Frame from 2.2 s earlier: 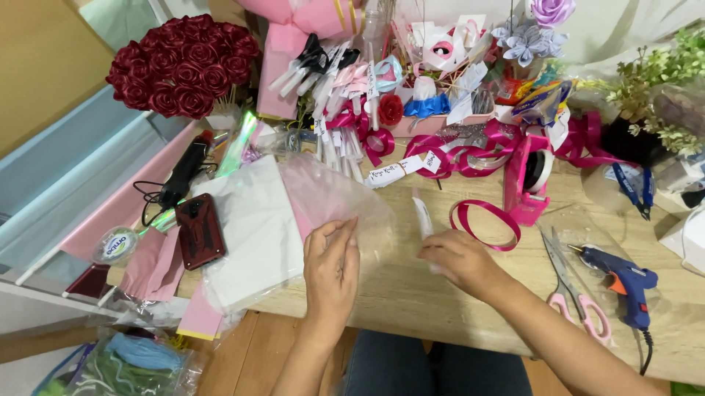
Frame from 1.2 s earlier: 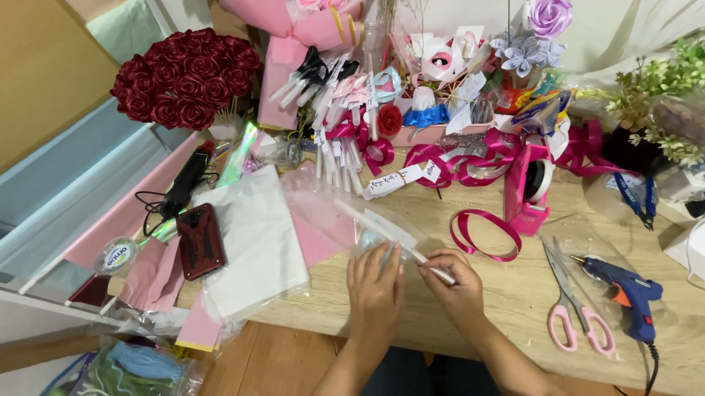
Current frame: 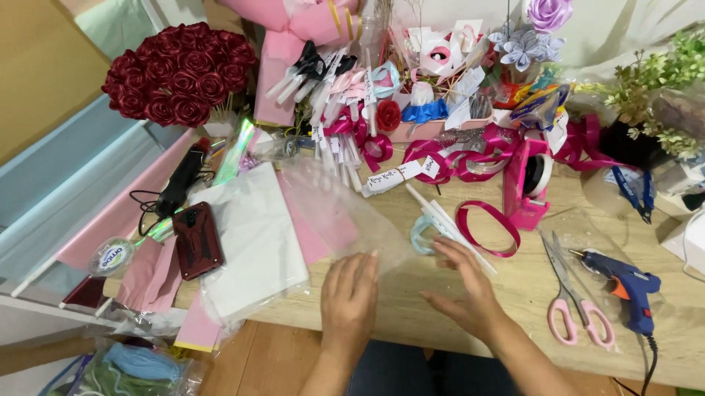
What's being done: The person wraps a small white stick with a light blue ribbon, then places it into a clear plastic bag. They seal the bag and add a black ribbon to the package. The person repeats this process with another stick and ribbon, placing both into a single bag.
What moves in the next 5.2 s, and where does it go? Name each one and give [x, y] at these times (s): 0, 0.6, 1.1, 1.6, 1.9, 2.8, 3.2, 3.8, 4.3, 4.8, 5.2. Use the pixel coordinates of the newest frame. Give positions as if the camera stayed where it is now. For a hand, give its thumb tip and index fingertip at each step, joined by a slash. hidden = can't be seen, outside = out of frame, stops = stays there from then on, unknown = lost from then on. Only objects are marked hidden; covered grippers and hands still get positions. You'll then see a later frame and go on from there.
clear plastic bag: [352, 225] [360, 254] [370, 276] [422, 297] [425, 309] [423, 295] [419, 274] [378, 225] [365, 224] [372, 230] [381, 245]
left hand: [369, 275]/[373, 254] [390, 351]/[374, 298] [347, 245]/[324, 220] [392, 257]/[411, 217] [413, 204]/[417, 197] [370, 189]/[375, 178] [384, 182]/[390, 181] [359, 209]/[358, 198] [338, 201]/[324, 191] [384, 294]/[376, 279] [388, 305]/[384, 311]
right hand: [423, 293]/[434, 245] [420, 278]/[410, 268] [441, 368]/[415, 331] [465, 202]/[460, 193] [451, 223]/[448, 205] [459, 199]/[464, 175] [452, 208]/[459, 161] [412, 256]/[416, 222] [413, 290]/[415, 251] [420, 280]/[422, 267] [437, 286]/[427, 261]

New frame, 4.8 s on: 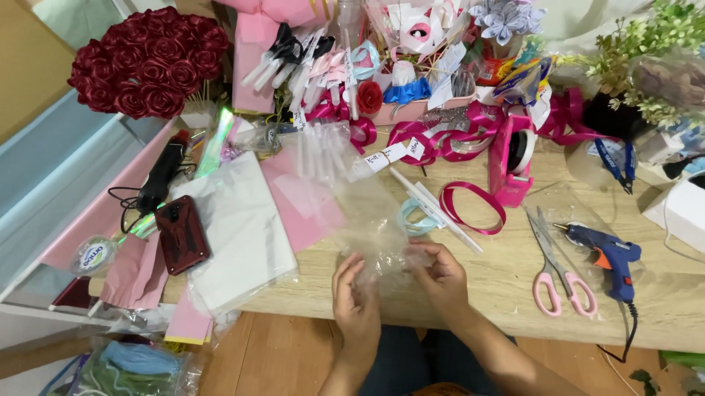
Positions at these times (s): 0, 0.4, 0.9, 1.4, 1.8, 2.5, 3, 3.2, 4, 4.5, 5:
clear plastic bag: [358, 215] [369, 229] [354, 229] [362, 244] [368, 234] [402, 274] [396, 233] [379, 227] [384, 234] [372, 243] [376, 266]
left hand: [373, 278]/[364, 263] [378, 289]/[374, 295] [347, 268]/[340, 279] [357, 258]/[358, 259] [361, 257]/[355, 257] [375, 246]/[376, 259] [378, 273]/[355, 240] [362, 264]/[356, 245] [405, 295]/[363, 256] [366, 279]/[367, 279] [350, 246]/[353, 260]
right hand: [409, 263]/[410, 249] [425, 267]/[415, 243] [408, 276]/[402, 248] [419, 266]/[419, 274] [409, 280]/[400, 257] [416, 271]/[390, 275] [418, 249]/[402, 248] [397, 281]/[424, 241] [431, 232]/[421, 220] [407, 272]/[416, 244] [404, 271]/[406, 271]

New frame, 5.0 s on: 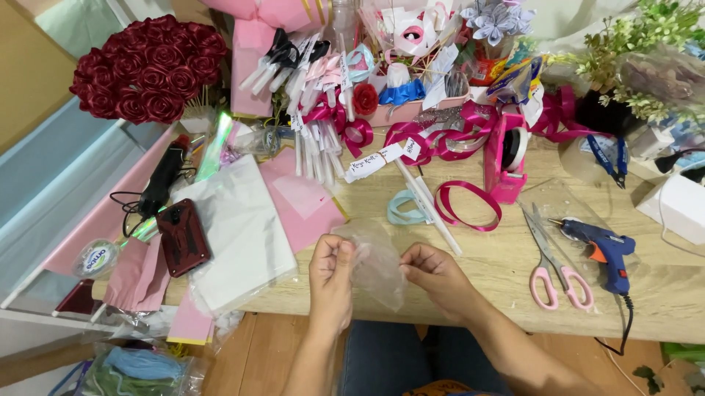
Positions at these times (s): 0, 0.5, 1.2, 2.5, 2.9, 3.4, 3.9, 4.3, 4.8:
clear plastic bag: [372, 262] [369, 259] [381, 266] [384, 254] [366, 241] [350, 252] [367, 183] [380, 177] [412, 192]
left hand: [346, 243]/[349, 257] [328, 254]/[339, 260] [331, 237]/[344, 236] [318, 216]/[320, 217] [287, 211]/[299, 214] [306, 187]/[310, 193] [347, 246]/[329, 226] [342, 244]/[326, 231] [354, 245]/[357, 251]
right hand: [401, 268]/[402, 267] [410, 266]/[404, 264] [416, 265]/[402, 249] [440, 247]/[415, 245] [410, 286]/[403, 283] [387, 296]/[392, 238] [418, 231]/[405, 200] [402, 237]/[403, 197] [370, 241]/[373, 243]

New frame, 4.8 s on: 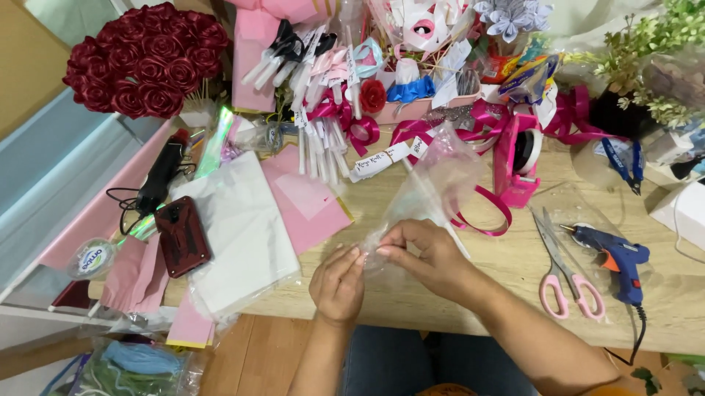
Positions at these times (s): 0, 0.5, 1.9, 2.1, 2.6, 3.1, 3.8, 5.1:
clear plastic bag: [424, 198] [415, 212] [453, 217] [446, 218] [428, 220] [463, 218] [471, 248] [435, 216]
left hand: [362, 252]/[365, 259] [343, 245]/[346, 241] [394, 270]/[401, 285] [394, 272]/[395, 241] [383, 264]/[387, 241] [432, 287]/[445, 279] [416, 272]/[421, 254] [467, 342]/[435, 250]
right hand: [380, 249]/[383, 251] [399, 244]/[401, 235] [427, 260]/[428, 255] [431, 252]/[425, 260] [433, 269]/[434, 240] [469, 262]/[463, 251] [457, 291]/[459, 262] [454, 300]/[476, 245]

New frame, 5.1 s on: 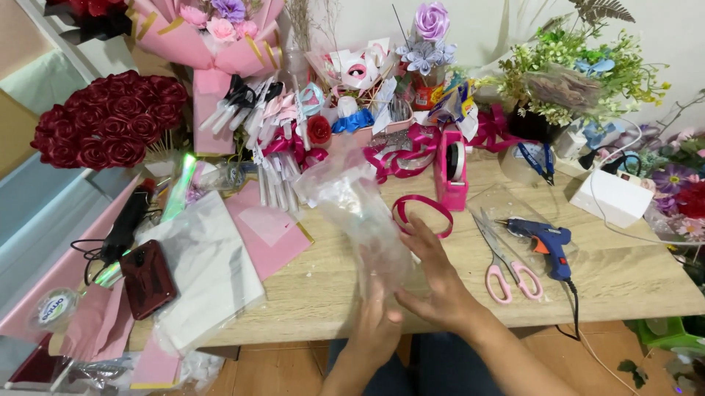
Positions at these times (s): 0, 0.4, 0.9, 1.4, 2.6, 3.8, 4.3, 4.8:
clear plastic bag: [361, 215] [364, 210] [335, 229] [283, 251] [287, 234] [288, 241] [303, 239] [311, 260]
white stick with light blue ribbon and label: [363, 205] [363, 205] [363, 205] [381, 216] [344, 263] [343, 279] [329, 272] [319, 279]
loop of magenta ribbon: [422, 217] [422, 217] [422, 217] [422, 217] [389, 233] [410, 197] stops
left hand: [392, 314]/[369, 246] [430, 298]/[364, 257] [381, 291]/[366, 283] [327, 285]/[318, 267] [326, 263]/[318, 244] [328, 274]/[322, 257] [348, 278]/[343, 259] [289, 249]/[287, 236]
right hand: [392, 289]/[399, 235] [415, 244]/[406, 215] [394, 249]/[379, 236] [408, 243]/[402, 226] [382, 279]/[374, 273] [387, 321]/[372, 280] [365, 289]/[360, 286] [362, 289]/[355, 284]

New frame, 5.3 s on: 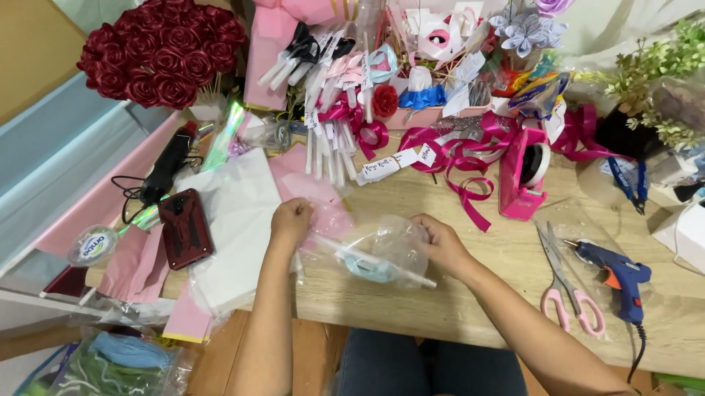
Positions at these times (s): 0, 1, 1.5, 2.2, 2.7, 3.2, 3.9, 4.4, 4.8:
clear plastic bag: [361, 240] [371, 253] [371, 248] [364, 230] [372, 265] [364, 275] [370, 251] [386, 242] [377, 243]
white stick with light blue ribbon and label: [369, 262] [374, 252] [376, 250] [375, 254] [353, 288] [350, 286] [359, 260] [380, 255] [367, 260]
left hand: [310, 210]/[311, 209] [361, 235]/[341, 215] [428, 301]/[411, 274] [407, 247]/[389, 216] [421, 277]/[411, 279] [414, 305]/[408, 312] [386, 286]/[389, 289] [409, 282]/[410, 284] [400, 279]/[402, 280]
right hand: [405, 243]/[401, 226] [421, 298]/[425, 296] [441, 259]/[418, 228] [445, 263]/[443, 249] [444, 288]/[438, 279] [424, 282]/[406, 254] [426, 322]/[425, 310] [431, 306]/[434, 314] [428, 310]/[427, 291]

